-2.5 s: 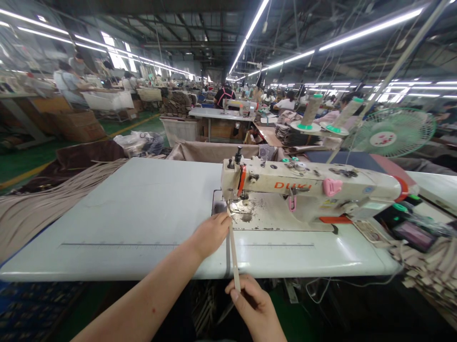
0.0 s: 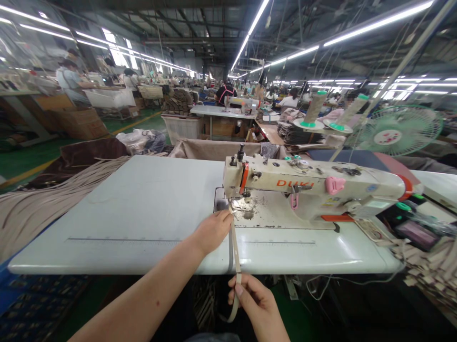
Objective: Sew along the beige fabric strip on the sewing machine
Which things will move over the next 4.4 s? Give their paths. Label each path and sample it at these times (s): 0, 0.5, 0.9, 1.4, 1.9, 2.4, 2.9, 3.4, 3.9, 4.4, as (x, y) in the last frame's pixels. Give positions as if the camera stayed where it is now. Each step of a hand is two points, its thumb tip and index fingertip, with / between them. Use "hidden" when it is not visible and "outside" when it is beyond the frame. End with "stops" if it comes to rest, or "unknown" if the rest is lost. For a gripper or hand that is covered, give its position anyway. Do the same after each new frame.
right hand: (236, 282)/(229, 286) (238, 289)/(229, 309) (239, 290)/(230, 309) (237, 293)/(229, 314) (232, 299)/(232, 307) (233, 274)/(231, 270) (235, 275)/(229, 284) (236, 286)/(230, 301) (237, 294)/(229, 316) (234, 297)/(232, 306)

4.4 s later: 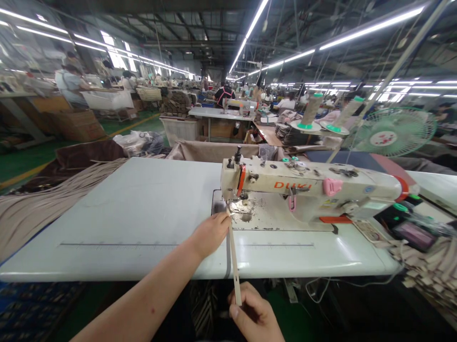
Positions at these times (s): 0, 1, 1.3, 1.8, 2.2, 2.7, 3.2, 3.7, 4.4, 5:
right hand: (231, 303)/(230, 312) (237, 291)/(229, 313) (236, 293)/(228, 314) (236, 294)/(229, 316) (233, 306)/(229, 318) (235, 284)/(227, 286) (235, 292)/(226, 307) (236, 293)/(228, 314) (235, 295)/(228, 316) (233, 292)/(227, 290)

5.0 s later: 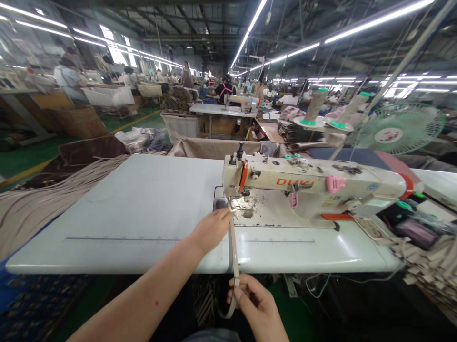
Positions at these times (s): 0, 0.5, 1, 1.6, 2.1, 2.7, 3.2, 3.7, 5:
beige fabric strip: (235, 256) (236, 260) (236, 260) (236, 258) (237, 256) (234, 250) (237, 247) (239, 257) (236, 255)
right hand: (235, 287)/(228, 284) (237, 290)/(230, 307) (237, 290)/(230, 308) (237, 289)/(229, 310) (232, 289)/(233, 298) (234, 261)/(227, 262) (245, 273)/(237, 267) unknown

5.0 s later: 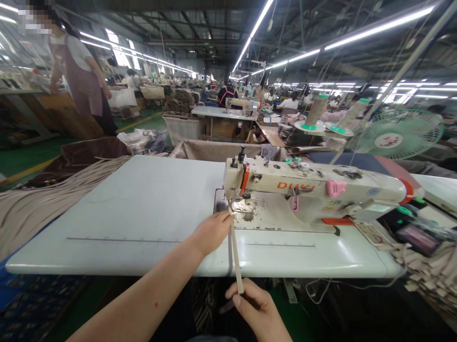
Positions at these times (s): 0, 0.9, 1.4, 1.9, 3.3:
beige fabric strip: (236, 258) (240, 268) (237, 269) (237, 265) (235, 254)
right hand: (233, 294)/(229, 299) (239, 304)/(232, 320) (235, 306)/(228, 326) (235, 308)/(228, 332) (237, 279)/(229, 297)

